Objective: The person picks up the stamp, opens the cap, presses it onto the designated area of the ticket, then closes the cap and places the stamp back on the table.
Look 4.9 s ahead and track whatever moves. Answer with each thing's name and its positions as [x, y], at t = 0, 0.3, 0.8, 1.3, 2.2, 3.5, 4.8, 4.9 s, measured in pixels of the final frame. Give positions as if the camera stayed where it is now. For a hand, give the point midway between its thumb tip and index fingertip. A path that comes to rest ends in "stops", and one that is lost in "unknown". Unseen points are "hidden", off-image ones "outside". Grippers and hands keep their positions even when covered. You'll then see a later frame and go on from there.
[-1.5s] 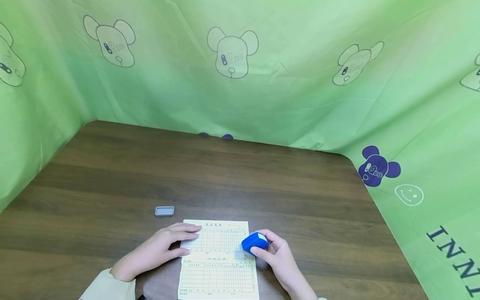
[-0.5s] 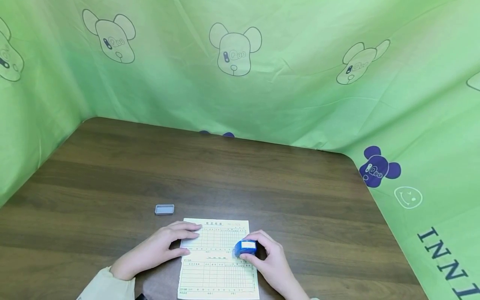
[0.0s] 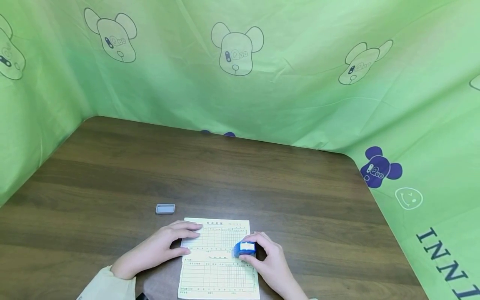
blue stamp: [245, 249] [244, 249] [244, 249] [243, 249] [243, 249] [257, 235] [264, 231] [264, 231]
right hand: [252, 249] [252, 249] [251, 249] [252, 250] [252, 252] [269, 231] [278, 223] [278, 224]

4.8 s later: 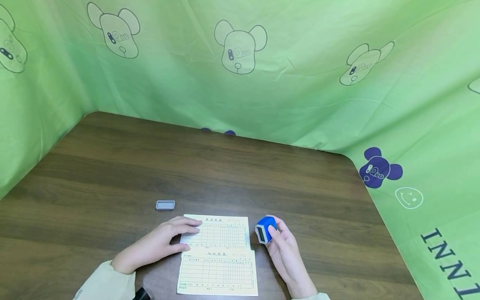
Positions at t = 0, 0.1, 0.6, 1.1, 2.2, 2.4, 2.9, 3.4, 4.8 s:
blue stamp: [265, 229] [266, 229] [265, 230] [266, 230] [262, 232] [262, 233] [261, 233] [261, 233] [247, 228]
grey stamp cap: [165, 205] [165, 205] [165, 205] [165, 205] [165, 205] [166, 205] [169, 202] [177, 209] [195, 223]
left hand: [208, 238] [208, 238] [195, 215] [180, 203] [177, 205] [177, 206] [180, 204] [191, 210] [208, 223]
right hand: [279, 222] [279, 222] [279, 222] [279, 222] [272, 228] [271, 230] [269, 231] [268, 232] [256, 227]

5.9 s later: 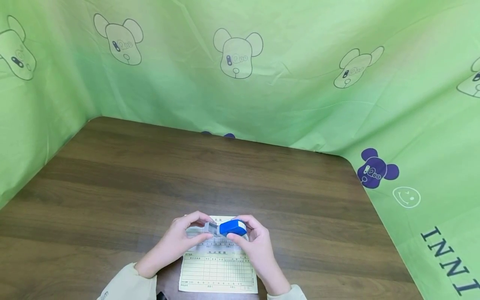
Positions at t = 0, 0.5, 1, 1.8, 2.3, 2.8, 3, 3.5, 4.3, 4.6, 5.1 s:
blue stamp: [232, 227] [228, 230] [227, 232] [226, 233] [225, 234] [224, 235] [224, 235] [223, 236] [235, 228] [242, 224] [262, 217]
grey stamp cap: [211, 227] [210, 231] [211, 233] [211, 233] [210, 235] [210, 235] [209, 236] [209, 236] [221, 228] [230, 225] [250, 217]
left hand: [226, 229] [228, 232] [230, 234] [230, 236] stops
right hand: [243, 226] [240, 228] [238, 229] [236, 231] [235, 232] [233, 233] [233, 233] [233, 234] [243, 227] [250, 222] [270, 213]

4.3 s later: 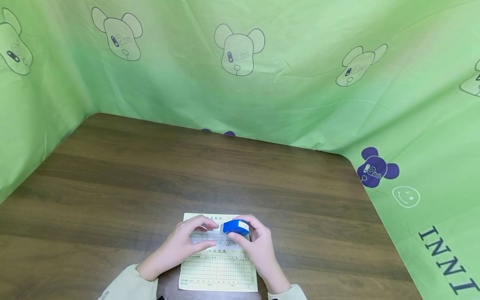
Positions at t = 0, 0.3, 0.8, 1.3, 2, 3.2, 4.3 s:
blue stamp: [235, 227] [243, 223] [262, 216] [274, 212] [282, 213] stops
grey stamp cap: [222, 227] [230, 224] [250, 216] [263, 214] [271, 215] [273, 217] hidden
right hand: [243, 226] [251, 222] [270, 212] [283, 208] [292, 210] [292, 211] [285, 209]

